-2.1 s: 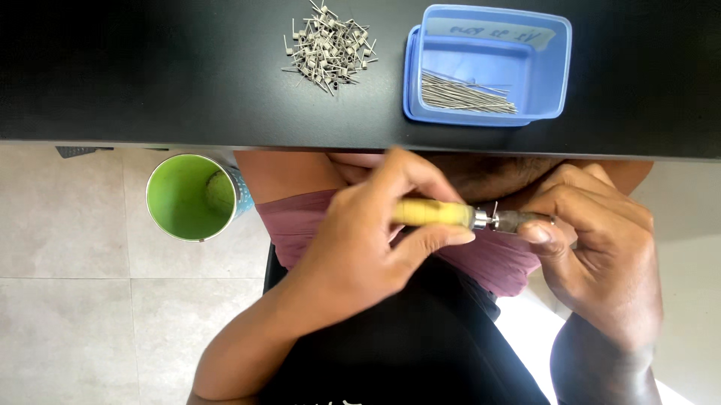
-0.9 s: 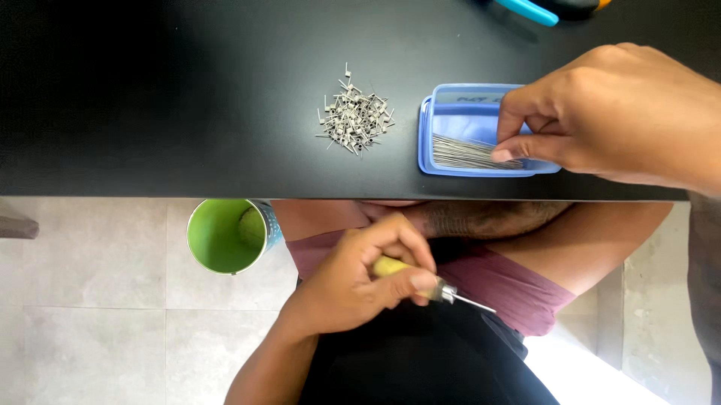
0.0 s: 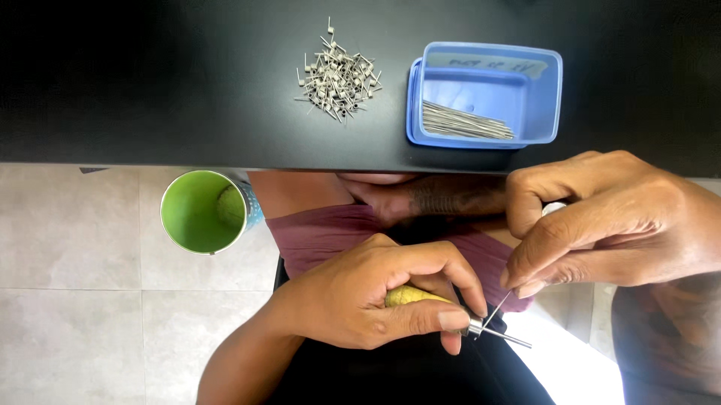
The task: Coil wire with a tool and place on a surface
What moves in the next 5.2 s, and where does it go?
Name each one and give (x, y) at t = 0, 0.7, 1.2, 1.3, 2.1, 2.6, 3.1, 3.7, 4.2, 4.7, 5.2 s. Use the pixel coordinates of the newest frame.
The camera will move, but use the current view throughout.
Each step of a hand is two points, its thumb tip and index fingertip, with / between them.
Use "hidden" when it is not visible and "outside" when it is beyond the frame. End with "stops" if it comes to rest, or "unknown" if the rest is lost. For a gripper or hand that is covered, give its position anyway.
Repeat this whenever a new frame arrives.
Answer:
yellow-handled coiling tool: (439, 309) (423, 261) (420, 250) (424, 254) (439, 241) (442, 236) (452, 239) (438, 230) (445, 231) (369, 187) (329, 189)
dark metal winding cylinder: (553, 210) (578, 159) (531, 239) (518, 246) (509, 237) (512, 231) (517, 234) (518, 236) (518, 233) (600, 156) (596, 130)
thin metal wire: (497, 308) (457, 209) (444, 198) (448, 203) (474, 240) (479, 209) (486, 236) (484, 243) (487, 231) (409, 189) hidden
left hand: (464, 317)/(477, 308) (444, 274)/(465, 257) (439, 263)/(457, 244) (443, 266)/(460, 243) (439, 242)/(458, 233) (446, 234)/(455, 220) (451, 237)/(466, 225) (443, 231)/(491, 224) (461, 245)/(452, 229) (384, 159)/(360, 170) (328, 154)/(311, 166)
right hand: (526, 290)/(498, 278) (547, 181)/(573, 121) (529, 256)/(563, 233) (517, 283)/(554, 247) (519, 244)/(543, 233) (516, 251)/(530, 216) (526, 254)/(525, 224) (539, 242)/(527, 251) (520, 249)/(513, 239) (572, 175)/(579, 136) (491, 131)/(506, 118)

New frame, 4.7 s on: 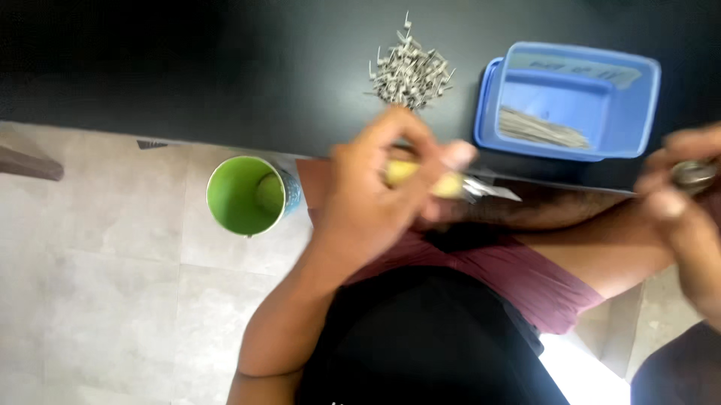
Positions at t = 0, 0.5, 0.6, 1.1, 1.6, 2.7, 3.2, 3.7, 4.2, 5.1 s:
yellow-handled coiling tool: (442, 182) (398, 181) (424, 207) (492, 256) (493, 290) (478, 244) (494, 251) (520, 247) (525, 245) (508, 236)
dark metal winding cylinder: (693, 174) (694, 144) (694, 138) (696, 102) hidden (612, 272) (568, 261) (580, 253) (588, 248) (589, 247)
thin metal wire: hidden hidden hidden hidden (547, 293) (514, 195) (528, 214) (570, 234) (551, 281) (553, 262)
left hand: (462, 154)/(432, 164) (401, 145)/(381, 156) (436, 174)/(413, 183) (505, 264)/(516, 249) (522, 299)/(531, 296) (503, 259)/(521, 248) (516, 268)/(535, 239) (527, 245)/(539, 240) (522, 236)/(559, 226) (490, 237)/(566, 225)
right hand: (655, 191)/(668, 151) (563, 137)/(581, 125) (568, 134)/(575, 134) (593, 153)/(602, 145) (567, 276)/(578, 285) (590, 292)/(580, 242) (581, 275)/(605, 263) (567, 290)/(582, 236) (588, 257)/(623, 244) (575, 270)/(618, 230)

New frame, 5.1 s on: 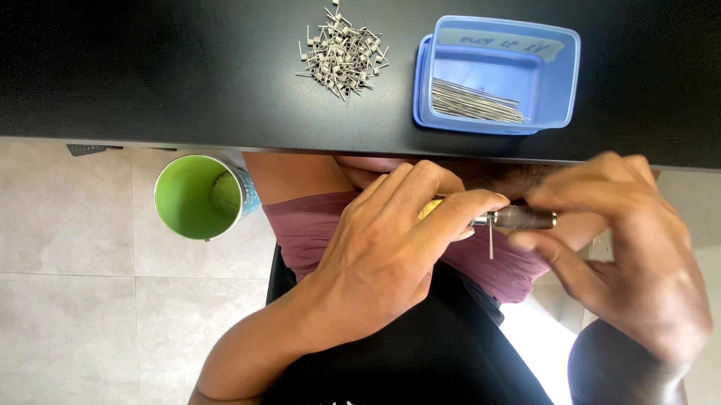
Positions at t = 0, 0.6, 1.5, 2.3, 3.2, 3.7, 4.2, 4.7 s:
yellow-handled coiling tool: (446, 214) (444, 214) (252, 80) (412, 243) (424, 270) (426, 278) (427, 288) (414, 224)
dark metal winding cylinder: (525, 217) (525, 219) (621, 97) hidden hidden hidden hidden (542, 229)
thin metal wire: hidden hidden hidden hidden (484, 272) (479, 273) (488, 275) (445, 169)
left hand: (430, 217)/(497, 197) (450, 215)/(493, 200) (254, 23)/(224, 65) (441, 241)/(425, 232) (447, 279)/(462, 271) (448, 289)/(458, 280) (462, 308)/(488, 301) (435, 230)/(456, 219)
right hand: (514, 241)/(548, 198) (497, 239)/(529, 197) (551, 77)/(520, 77) (495, 105)/(506, 101) (501, 250)/(522, 262) (484, 271)/(504, 287) (488, 268)/(507, 285) (534, 257)/(534, 199)

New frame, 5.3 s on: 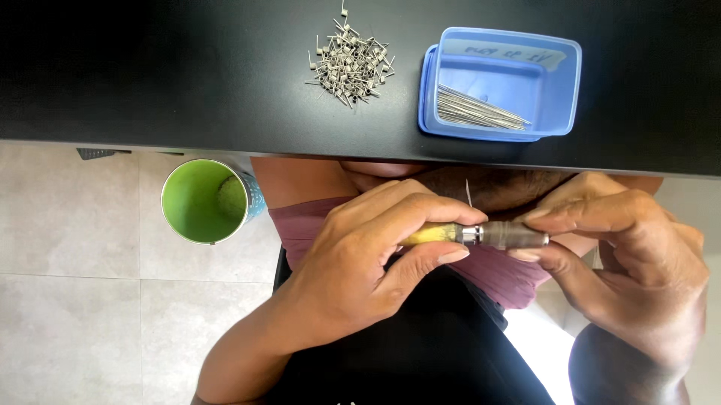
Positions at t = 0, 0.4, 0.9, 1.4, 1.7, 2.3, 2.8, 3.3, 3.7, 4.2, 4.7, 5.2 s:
yellow-handled coiling tool: (439, 233) (461, 223) (448, 216) (446, 218) (447, 220) (445, 220) (456, 218) (286, 119) (352, 188) (437, 248) (436, 275) (440, 286)
dark metal winding cylinder: (515, 235) (522, 220) (518, 216) (523, 219) (526, 224) (524, 225) (529, 225) (622, 118) hidden hidden hidden hidden
thin metal wire: (470, 200) (489, 223) (491, 249) (496, 230) (492, 239) (489, 231) (501, 222) hidden hidden hidden hidden hidden
left hand: (462, 250)/(477, 216) (464, 219)/(478, 216) (454, 210)/(492, 202) (441, 213)/(492, 202) (444, 219)/(504, 214) (435, 223)/(497, 211) (478, 239)/(453, 207) (306, 80)/(278, 94) (363, 154)/(338, 168) (451, 247)/(461, 241) (464, 280)/(468, 278) (470, 308)/(484, 297)
right hand: (530, 253)/(550, 220) (523, 250)/(524, 215) (503, 250)/(518, 195) (503, 252)/(537, 192) (551, 225)/(539, 243) (556, 245)/(508, 209) (529, 235)/(522, 243) (569, 106)/(538, 101) (502, 113)/(512, 103) (525, 131)/(530, 127) (504, 262)/(518, 280) (499, 275)/(516, 294)

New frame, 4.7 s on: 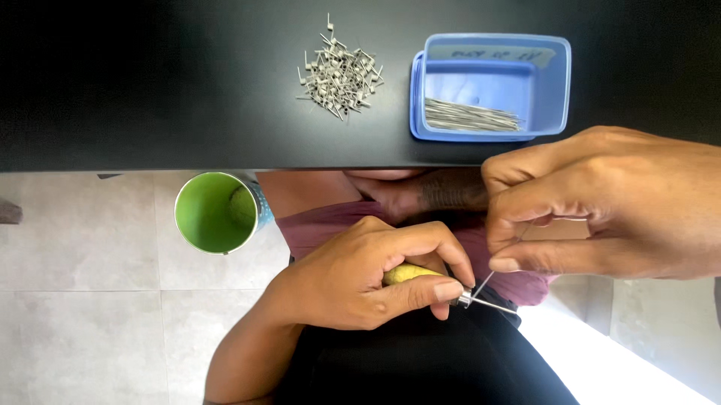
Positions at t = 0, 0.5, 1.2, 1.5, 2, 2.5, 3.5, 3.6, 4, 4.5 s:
yellow-handled coiling tool: (430, 282) (434, 294) (415, 234) (420, 241) (435, 237) (446, 225) (453, 224) (436, 220) (452, 224) (449, 224)
dark metal winding cylinder: hidden hidden (547, 240) (537, 231) (515, 227) (519, 219) (523, 218) (517, 220) (523, 219) (525, 219)
thin metal wire: (489, 278) (492, 283) (445, 179) (451, 186) (467, 262) (475, 184) (488, 221) (483, 236) (488, 221) (489, 228)
left hand: (457, 287)/(463, 283) (463, 315)/(479, 303) (438, 242)/(455, 229) (446, 252)/(463, 232) (459, 247)/(469, 218) (456, 225)/(456, 209) (455, 225)/(470, 207) (434, 222)/(490, 212) (463, 225)/(479, 205) (461, 226)/(474, 211)
right hand: (500, 265)/(516, 282) (495, 279)/(514, 296) (535, 267)/(528, 212) (535, 250)/(571, 220) (527, 252)/(541, 218) (527, 243)/(540, 202) (532, 237)/(533, 211) (541, 222)/(540, 248) (535, 233)/(531, 215) (507, 241)/(521, 211)

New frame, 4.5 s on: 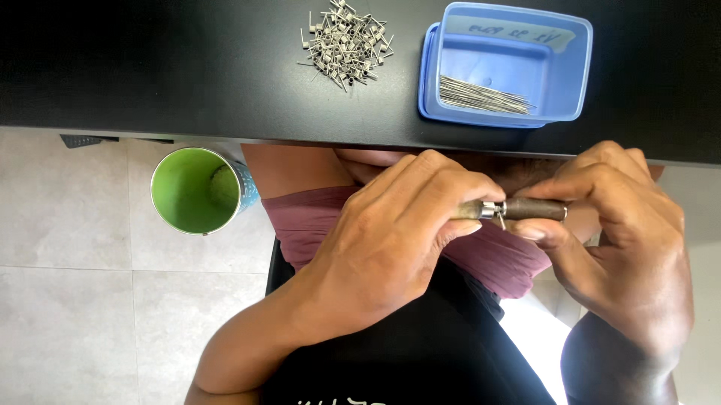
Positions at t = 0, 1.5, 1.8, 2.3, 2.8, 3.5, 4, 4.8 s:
yellow-handled coiling tool: (464, 209) (430, 238) (429, 253) (435, 270) (443, 290) (424, 219) (437, 213) (458, 201)
dark metal winding cylinder: (535, 209) hidden hidden hidden hidden (551, 209) (517, 217) (524, 202)
thin metal wire: hidden hidden (514, 203) (487, 268) (516, 252) (458, 158) (468, 167) (480, 215)
left hand: (477, 211)/(492, 196) (449, 236)/(459, 238) (453, 266)/(472, 251) (462, 284)/(468, 272) (474, 308)/(500, 299) (451, 232)/(467, 209) (459, 231)/(477, 193) (457, 204)/(486, 177)
right hand: (516, 231)/(530, 202) (529, 104)/(546, 98) (541, 208)/(543, 211) (491, 267)/(514, 288) (497, 274)/(514, 292) (546, 237)/(602, 197) (531, 232)/(563, 208) (544, 217)/(538, 195)

